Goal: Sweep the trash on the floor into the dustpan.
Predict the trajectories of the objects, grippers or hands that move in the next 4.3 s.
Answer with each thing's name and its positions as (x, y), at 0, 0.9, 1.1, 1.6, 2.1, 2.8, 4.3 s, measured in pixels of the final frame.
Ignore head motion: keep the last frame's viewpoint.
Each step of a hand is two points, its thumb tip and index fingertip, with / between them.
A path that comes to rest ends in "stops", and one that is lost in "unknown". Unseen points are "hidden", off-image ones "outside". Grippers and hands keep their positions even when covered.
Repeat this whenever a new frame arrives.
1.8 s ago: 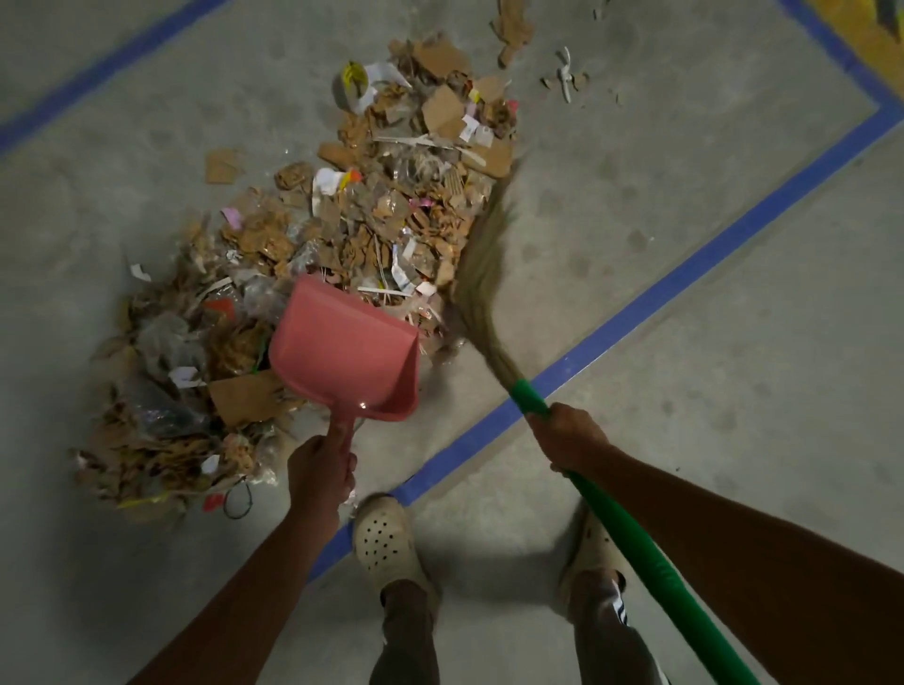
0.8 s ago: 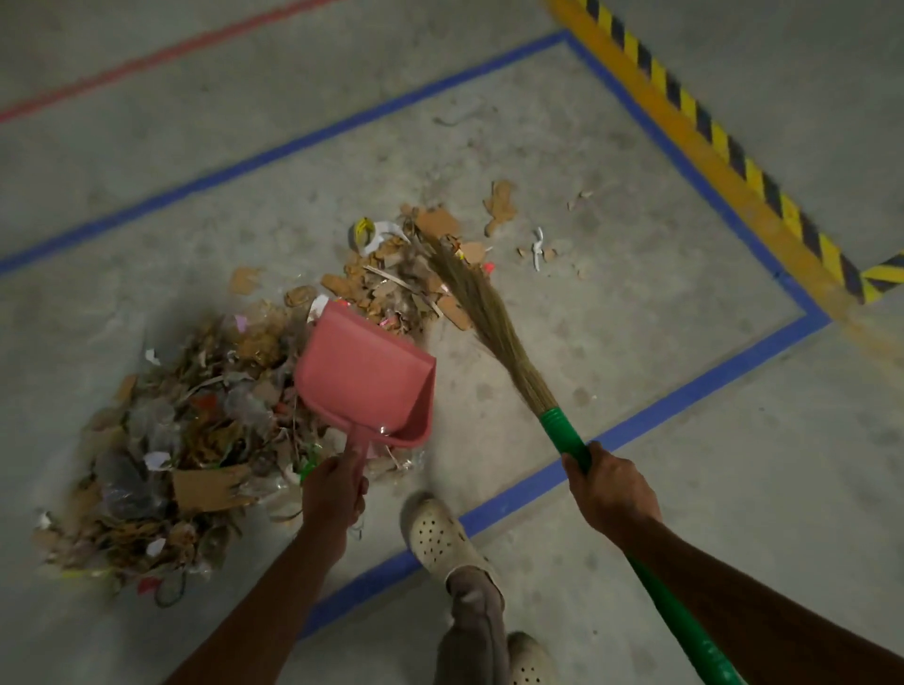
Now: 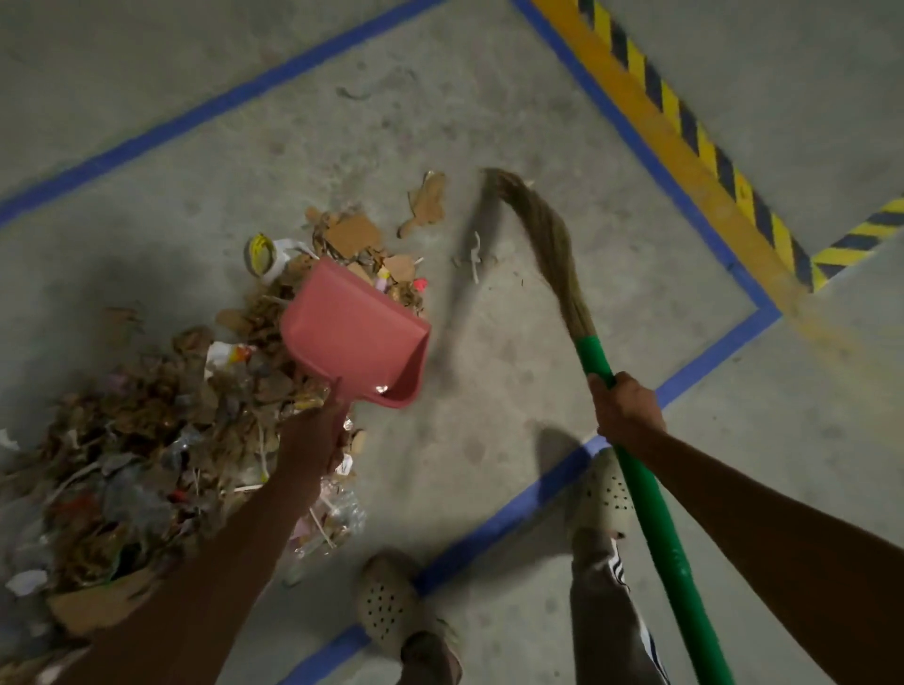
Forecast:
pink plastic dustpan: (356, 336) (312, 422) (308, 406) (379, 319) (461, 241) (324, 350) (126, 513)
grass broom with green handle: (596, 367) (514, 374) (529, 357) (612, 301) (675, 242) (498, 334) (329, 419)
pile of cardboard and plastic scraps: (198, 431) (175, 466) (164, 470) (228, 424) (228, 424) (193, 451) (139, 485)
left hand: (344, 393)/(346, 427) (327, 495)/(348, 505) (324, 478)/(350, 498) (391, 394)/(410, 413) (461, 295)/(473, 305) (353, 418)/(370, 427) (152, 591)/(159, 610)
right hand: (591, 374)/(603, 399) (538, 387)/(555, 387) (553, 373)/(567, 370) (623, 318)/(638, 329) (667, 257)/(673, 265) (532, 346)/(525, 322) (359, 437)/(359, 406)

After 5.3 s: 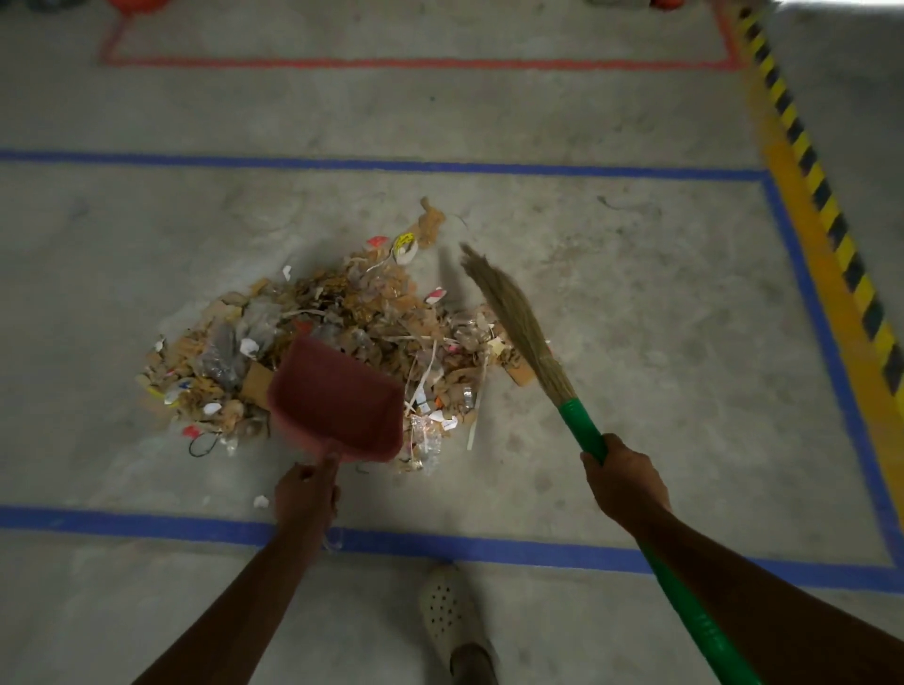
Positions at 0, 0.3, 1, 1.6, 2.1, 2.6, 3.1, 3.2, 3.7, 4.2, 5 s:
pink plastic dustpan: (338, 403) (375, 422) (508, 472) (490, 444) (488, 447) (462, 442) (467, 434) (466, 432) (475, 436) (460, 447) (476, 436)
grass broom with green handle: (579, 421) (596, 410) (664, 382) (575, 397) (569, 411) (583, 371) (539, 376) (538, 380) (570, 384) (543, 375) (536, 397)
pile of cardboard and plastic scraps: (339, 339) (339, 339) (339, 339) (383, 377) (380, 387) (375, 376) (359, 369) (360, 368) (369, 387) (359, 379) (358, 382)
left hand: (335, 447)/(336, 485) (368, 474)/(364, 502) (504, 513)/(502, 548) (471, 482)/(484, 497) (474, 456)/(481, 475) (444, 477)/(450, 482) (450, 451)/(456, 471) (452, 446)/(459, 466) (455, 452)/(468, 470) (434, 469)/(446, 481) (454, 445)/(468, 464)
right hand: (587, 449)/(599, 448) (603, 434)/(614, 440) (670, 397)/(683, 408) (586, 407)/(586, 396) (584, 422)/(581, 406) (590, 382)/(597, 376) (545, 385)/(552, 382) (546, 389)/(552, 382) (585, 394)/(583, 379) (546, 384)/(557, 386) (546, 406)/(547, 392)

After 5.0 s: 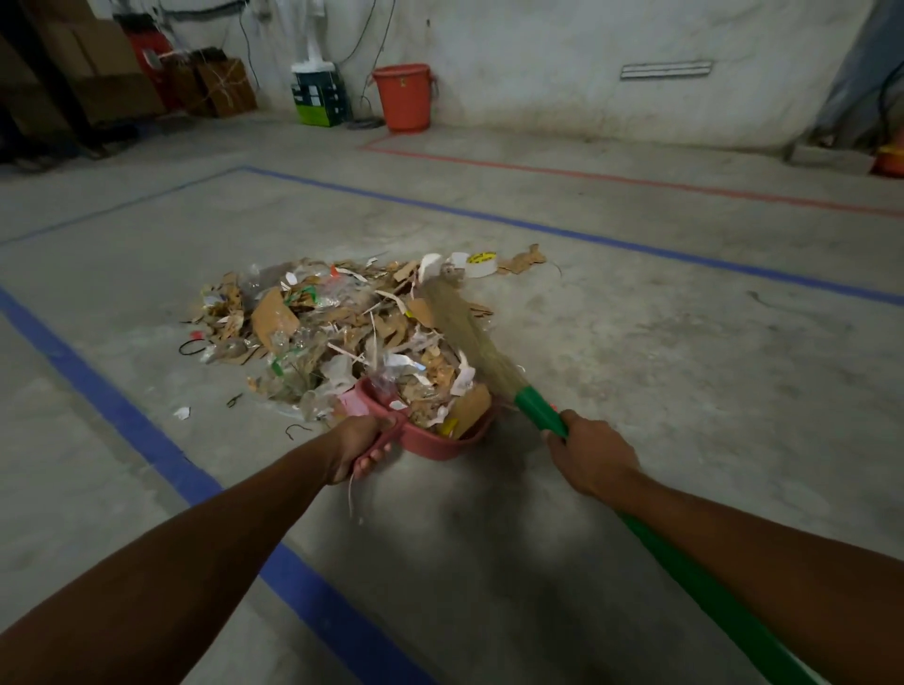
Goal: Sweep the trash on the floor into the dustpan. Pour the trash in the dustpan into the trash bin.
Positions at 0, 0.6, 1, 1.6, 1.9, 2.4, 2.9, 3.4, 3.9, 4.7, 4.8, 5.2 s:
pink plastic dustpan: (424, 421) (420, 424) (425, 413) (433, 419) (432, 409) (393, 198) hidden hidden hidden outside outside outside
grass broom with green handle: (538, 410) (543, 415) (529, 430) (503, 439) (507, 421) (532, 219) hidden hidden hidden outside outside outside
pile of cardboard and plastic scraps: (346, 328) (346, 329) (353, 326) (356, 330) (352, 320) (379, 380) stops
left hand: (389, 418)/(390, 448) (385, 423)/(384, 449) (402, 414)/(401, 444) (420, 422)/(417, 451) (415, 409)/(415, 442) (373, 220)/(361, 261) unknown
right hand: (546, 425)/(561, 418) (547, 434)/(563, 436) (535, 446)/(548, 455) (505, 456)/(521, 459) (515, 436)/(530, 450) (565, 232)/(579, 278) unknown

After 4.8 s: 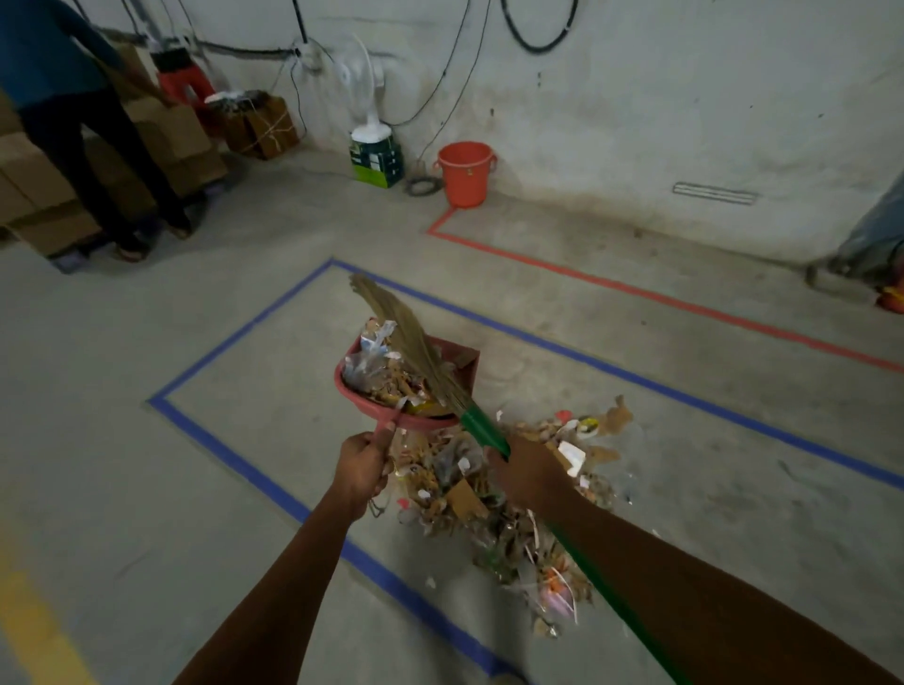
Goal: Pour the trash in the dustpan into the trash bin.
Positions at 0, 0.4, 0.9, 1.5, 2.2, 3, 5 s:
pink plastic dustpan: (407, 384) (321, 275) (299, 184) (325, 114) (376, 75) (440, 91) (450, 89)
grass broom with green handle: (482, 428) (379, 310) (340, 216) (355, 141) (392, 96) (449, 103) (457, 101)
left hand: (392, 417)/(391, 452) (309, 296)/(307, 320) (287, 200)/(284, 215) (317, 126)/(310, 135) (368, 84)/(362, 92) (431, 95)/(424, 99) (443, 89)/(439, 96)
right hand: (486, 447)/(499, 460) (382, 324)/(394, 334) (338, 225)/(346, 236) (353, 146)/(361, 156) (390, 100)/(393, 107) (446, 104)/(449, 110) (453, 100)/(455, 108)

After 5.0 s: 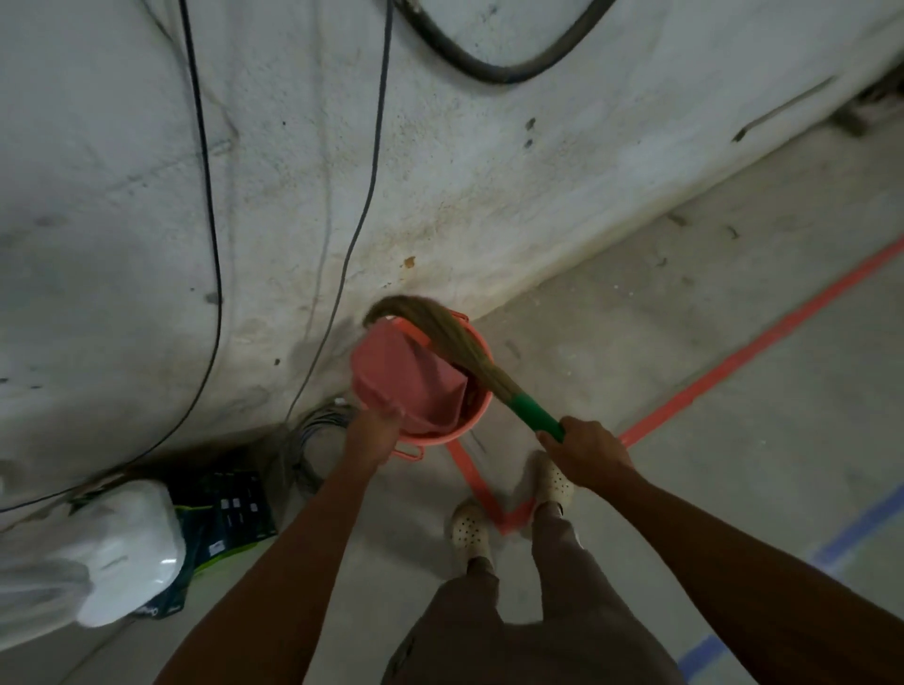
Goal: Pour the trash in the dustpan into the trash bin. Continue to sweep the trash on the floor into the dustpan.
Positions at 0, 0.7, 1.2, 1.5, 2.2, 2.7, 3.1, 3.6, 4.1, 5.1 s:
pink plastic dustpan: (407, 379) (656, 432) outside outside outside outside outside outside outside outside
grass broom with green handle: (528, 410) (800, 620) outside outside outside outside outside outside outside outside
left hand: (403, 406)/(393, 422) (588, 527)/(570, 544) outside outside outside outside outside outside outside outside
right hand: (540, 429)/(560, 436) (790, 663)/outside outside outside outside outside outside outside outside outside

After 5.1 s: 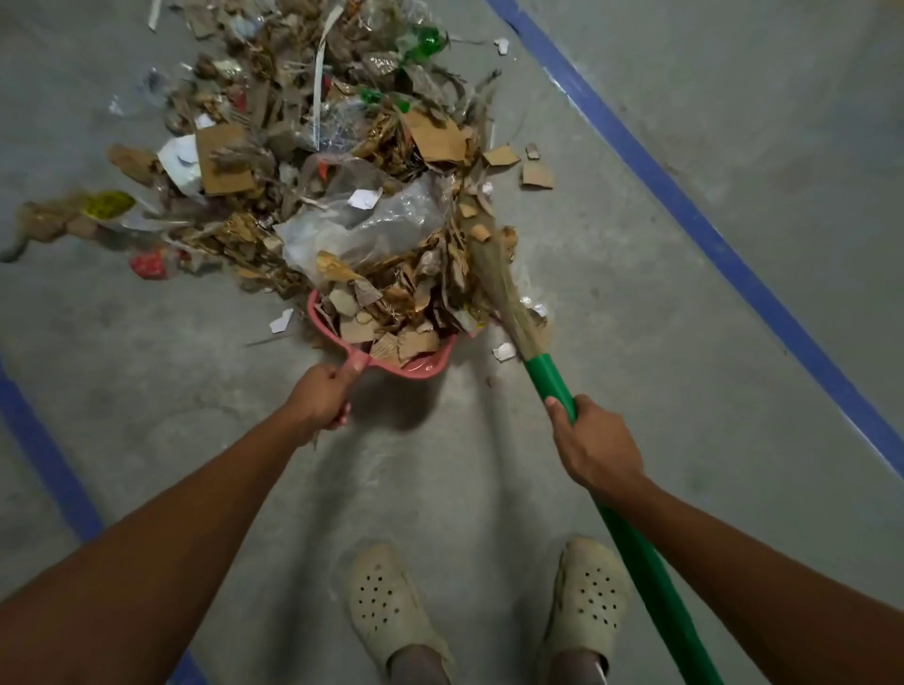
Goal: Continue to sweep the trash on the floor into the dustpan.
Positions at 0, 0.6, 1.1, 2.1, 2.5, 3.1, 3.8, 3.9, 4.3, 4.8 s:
pink plastic dustpan: (384, 332) (394, 374) (413, 416) (395, 363) (405, 382) hidden hidden hidden hidden hidden
grass broom with green handle: (548, 381) (556, 402) (591, 470) (497, 424) (528, 439) hidden hidden hidden hidden hidden
pile of cardboard and plastic scraps: (318, 155) (319, 158) (308, 130) stops
left hand: (366, 350)/(356, 393) (358, 402)/(345, 431) (369, 449)/(348, 481) (372, 374)/(360, 412) (393, 407)/(380, 458) unknown
right hand: (554, 397)/(568, 424) (560, 419)/(573, 445) (592, 486)/(605, 517) (499, 439)/(515, 462) (534, 455)/(557, 481) unknown

